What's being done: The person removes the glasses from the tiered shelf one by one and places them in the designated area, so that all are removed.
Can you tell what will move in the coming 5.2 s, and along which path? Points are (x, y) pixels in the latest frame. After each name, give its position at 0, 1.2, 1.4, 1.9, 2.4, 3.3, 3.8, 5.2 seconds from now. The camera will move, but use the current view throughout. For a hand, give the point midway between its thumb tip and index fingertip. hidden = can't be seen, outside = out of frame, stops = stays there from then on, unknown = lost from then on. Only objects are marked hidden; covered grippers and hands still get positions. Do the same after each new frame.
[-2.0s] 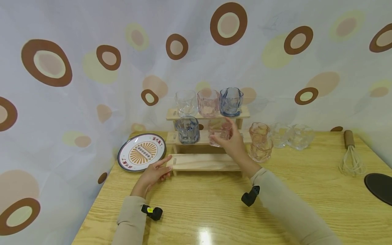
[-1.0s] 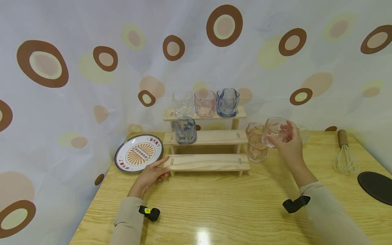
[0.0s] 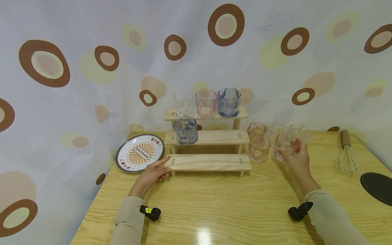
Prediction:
blue glass: (186, 131) (186, 131) (186, 131) (186, 131) (186, 131) (186, 131) (186, 131) (195, 134)
right hand: (288, 141) (284, 144) (284, 145) (285, 144) (290, 135) (227, 128) (198, 126) (200, 127)

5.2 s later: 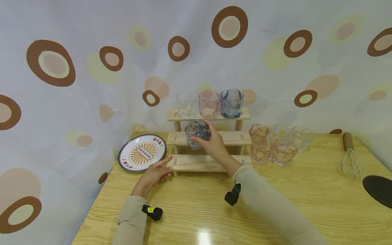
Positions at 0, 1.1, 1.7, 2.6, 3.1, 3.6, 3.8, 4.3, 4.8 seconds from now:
blue glass: (197, 135) (287, 134) (319, 147) (311, 154) stops
right hand: (202, 127) (291, 127) (324, 138) (315, 147) (311, 146) (311, 147) (313, 147) (320, 136) (289, 113)

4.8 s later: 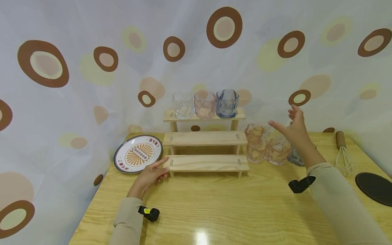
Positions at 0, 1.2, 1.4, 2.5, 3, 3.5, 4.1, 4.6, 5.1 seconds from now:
blue glass: (227, 103) (226, 104) (226, 104) (244, 113) (263, 135) (268, 156) (266, 166) stops
right hand: (283, 113) (231, 95) (230, 95) (247, 106) (266, 126) (270, 148) (269, 157) stops

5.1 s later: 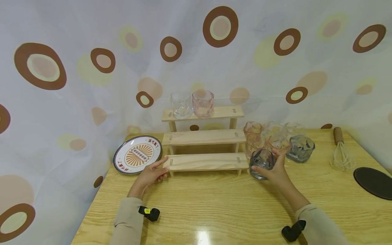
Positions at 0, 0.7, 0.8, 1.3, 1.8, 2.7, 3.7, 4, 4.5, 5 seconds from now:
pink glass: (203, 103) (203, 103) (203, 103) (203, 103) (203, 103) (202, 104) (216, 106) (237, 111) (279, 125) (296, 146)
right hand: (266, 155) (274, 149) (275, 146) (260, 122) (230, 105) (207, 97) (221, 100) (241, 103) (284, 116) (301, 137)

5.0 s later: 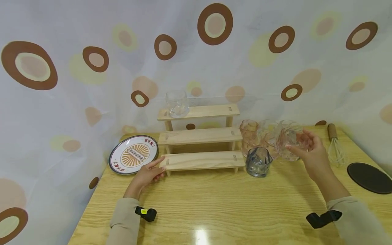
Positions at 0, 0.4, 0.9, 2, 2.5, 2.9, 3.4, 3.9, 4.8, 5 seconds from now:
pink glass: (291, 144) (289, 156) (285, 163) stops
right hand: (296, 135) (294, 147) (289, 153) (285, 153) (289, 153) (293, 146) (267, 122) (219, 107) (182, 95) (181, 94)

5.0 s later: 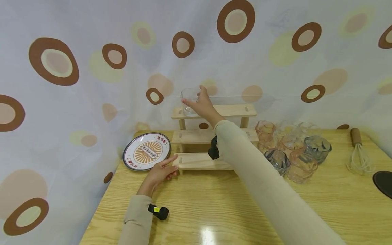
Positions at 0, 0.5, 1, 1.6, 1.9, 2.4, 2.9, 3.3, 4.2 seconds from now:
clear glass: (192, 102) (194, 103) (211, 107) (258, 113) (287, 118) (333, 139) (343, 160) (333, 170) (330, 171)
right hand: (196, 93) (198, 95) (214, 98) (261, 103) (291, 109) (338, 128) (347, 151) (339, 160) (333, 161)

